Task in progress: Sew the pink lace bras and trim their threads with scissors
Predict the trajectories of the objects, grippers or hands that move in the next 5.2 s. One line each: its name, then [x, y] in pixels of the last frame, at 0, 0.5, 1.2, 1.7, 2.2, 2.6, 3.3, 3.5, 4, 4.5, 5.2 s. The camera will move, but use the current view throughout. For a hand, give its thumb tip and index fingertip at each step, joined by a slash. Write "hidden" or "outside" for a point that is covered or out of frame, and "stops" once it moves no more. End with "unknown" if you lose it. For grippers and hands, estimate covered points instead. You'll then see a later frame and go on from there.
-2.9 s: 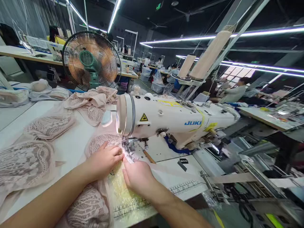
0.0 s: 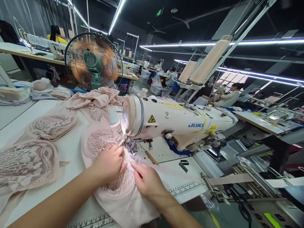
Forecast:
pink lace bra: [114, 177] [115, 178] [115, 177] [115, 172] [120, 166] [116, 159] [114, 148] [114, 146] [113, 142] [110, 135] [110, 131]
left hand: [124, 163]/[117, 166] [127, 161]/[121, 160] [127, 159]/[121, 156] [120, 155]/[116, 152] [122, 180]/[115, 157] [110, 175]/[111, 149] [103, 154]/[109, 138] [105, 151]/[107, 134] [104, 145]/[107, 132] [120, 154]/[123, 152] [124, 185]/[130, 168]
right hand: [136, 172]/[129, 169] [136, 168]/[130, 171] [135, 165]/[130, 165] [132, 165]/[128, 160] [139, 177]/[131, 168] [138, 170]/[129, 158] [136, 173]/[128, 160] [136, 173]/[128, 161] [137, 174]/[129, 163] [139, 180]/[131, 172] [142, 184]/[132, 173]

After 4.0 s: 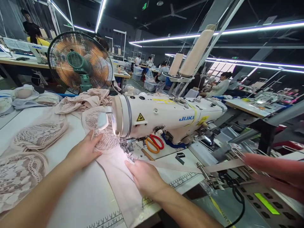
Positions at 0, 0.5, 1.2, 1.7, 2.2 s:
pink lace bra: [107, 144] [104, 138] [104, 134] stops
left hand: [99, 149]/[101, 135] [115, 156]/[119, 154] [122, 186]/[127, 169] [112, 167]/[121, 165] [116, 170]/[122, 163]
right hand: [134, 174]/[126, 164] [136, 180]/[129, 173] [140, 183]/[129, 173] [136, 174]/[125, 162] [136, 174]/[124, 159]

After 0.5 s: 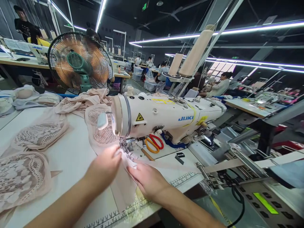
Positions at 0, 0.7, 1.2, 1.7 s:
left hand: [115, 156]/[118, 154] [122, 186]/[127, 169] [112, 167]/[121, 164] [116, 169]/[122, 163]
right hand: [136, 179]/[128, 172] [140, 182]/[129, 173] [136, 174]/[124, 162] [135, 173]/[124, 159]

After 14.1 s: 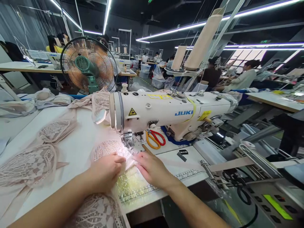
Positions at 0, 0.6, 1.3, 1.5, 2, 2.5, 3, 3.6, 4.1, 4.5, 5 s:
pink lace bra: [102, 193] [105, 182] [105, 174] [105, 173] [104, 175] [103, 172] [105, 166] [100, 161] [109, 170] [110, 169] [111, 167]
left hand: [117, 172]/[117, 179] [122, 149]/[121, 155] [120, 182]/[128, 179] [122, 175]/[126, 172] [121, 160]/[124, 160] [119, 155]/[124, 151] [117, 148]/[120, 145] [111, 139]/[109, 144] [107, 160]/[115, 157] [111, 154]/[119, 146] [110, 152]/[119, 145]
right hand: [138, 167]/[130, 162] [141, 174]/[134, 172] [135, 180]/[130, 176] [133, 175]/[128, 172] [129, 167]/[125, 162] [130, 170]/[127, 163] [132, 170]/[128, 162] [120, 183]/[119, 157] [132, 169]/[128, 173] [135, 162]/[128, 162] [133, 161]/[127, 156]

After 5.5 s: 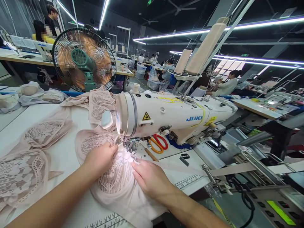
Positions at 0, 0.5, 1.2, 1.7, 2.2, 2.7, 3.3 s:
pink lace bra: [113, 171] [119, 167] [115, 155] [113, 146] [111, 138] [106, 137] [106, 133]
left hand: [109, 153]/[114, 153] [117, 181]/[116, 151] [108, 161]/[110, 140] [107, 149]/[107, 138] [114, 147]/[114, 143] [125, 192]/[132, 172] [123, 167]/[126, 169]
right hand: [135, 172]/[134, 172] [133, 172]/[130, 165] [137, 172]/[127, 156] [133, 172]/[129, 166] [136, 177]/[132, 174] [145, 187]/[139, 184] [140, 176]/[130, 166]

